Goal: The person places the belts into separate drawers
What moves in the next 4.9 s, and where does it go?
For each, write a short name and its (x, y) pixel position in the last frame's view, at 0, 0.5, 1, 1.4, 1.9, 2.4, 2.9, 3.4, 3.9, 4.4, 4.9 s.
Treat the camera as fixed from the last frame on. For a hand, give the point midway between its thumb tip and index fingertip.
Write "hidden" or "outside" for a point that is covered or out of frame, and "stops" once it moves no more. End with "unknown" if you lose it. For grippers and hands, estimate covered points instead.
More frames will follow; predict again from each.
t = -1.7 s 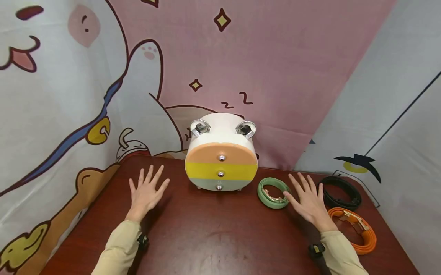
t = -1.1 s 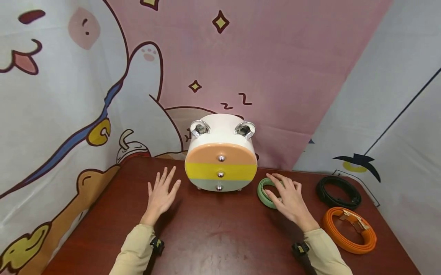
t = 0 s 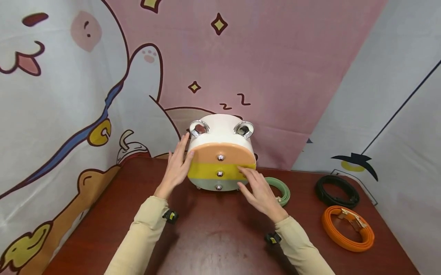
peach drawer with silver knob: (220, 154) (220, 154) (220, 154) (220, 154) (220, 154) (220, 154) (220, 156) (220, 158) (219, 160) (220, 162) (220, 165)
left hand: (196, 142) (204, 124) (206, 123) (205, 129) stops
right hand: (242, 176) (235, 168) (230, 162) (226, 161) (225, 158) (224, 159) (225, 162) (225, 166) (225, 170) (227, 176) (227, 181)

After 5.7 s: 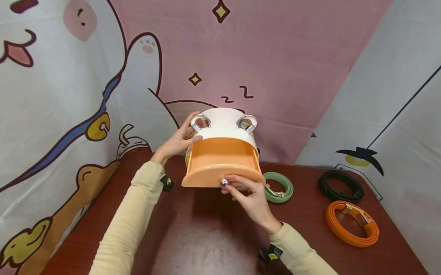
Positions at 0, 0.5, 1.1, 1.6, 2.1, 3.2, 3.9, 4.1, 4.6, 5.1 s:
right hand: (231, 184) (230, 191) (231, 193) (247, 191) (268, 185) (280, 174) (286, 174) (288, 174) (292, 175) (291, 177)

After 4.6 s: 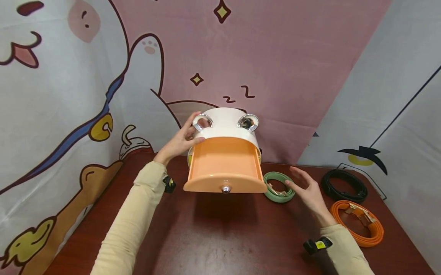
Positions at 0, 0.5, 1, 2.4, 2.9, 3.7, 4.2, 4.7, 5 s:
right hand: (294, 174) (293, 177) (291, 178) (292, 181) (291, 181) (295, 183) (297, 182) (297, 181) (299, 179)

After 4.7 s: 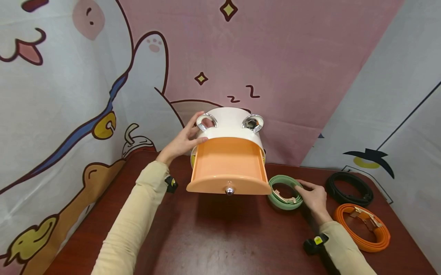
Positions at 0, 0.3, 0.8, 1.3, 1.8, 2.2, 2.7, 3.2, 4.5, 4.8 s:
coiled green belt: (285, 192) (287, 191) (290, 186) (294, 184) (297, 180) (297, 178) (297, 175) (296, 171) (293, 164) (291, 163)
right hand: (302, 183) (304, 181) (308, 176) (311, 174) (315, 171) (315, 168) (315, 164) (314, 160) (310, 151) (307, 149)

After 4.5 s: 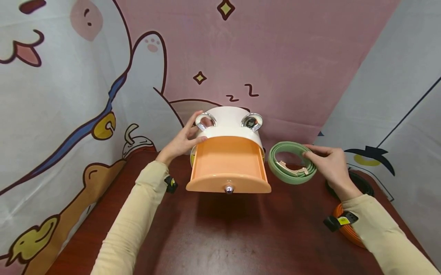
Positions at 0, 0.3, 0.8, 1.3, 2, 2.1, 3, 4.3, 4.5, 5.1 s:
coiled green belt: (292, 163) (290, 161) (286, 161) (279, 160) (269, 157) (268, 156) (256, 153) (242, 154) (241, 154) (236, 158)
right hand: (309, 149) (306, 147) (302, 146) (295, 146) (286, 143) (285, 142) (272, 139) (258, 141) (256, 142) (252, 147)

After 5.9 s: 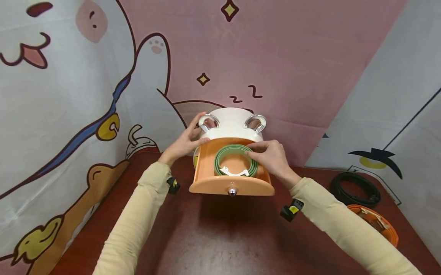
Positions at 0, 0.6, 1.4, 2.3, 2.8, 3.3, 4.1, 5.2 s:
right hand: (251, 151) (252, 150) (258, 152) (265, 166) (267, 176) (262, 188) (244, 200) (230, 202)

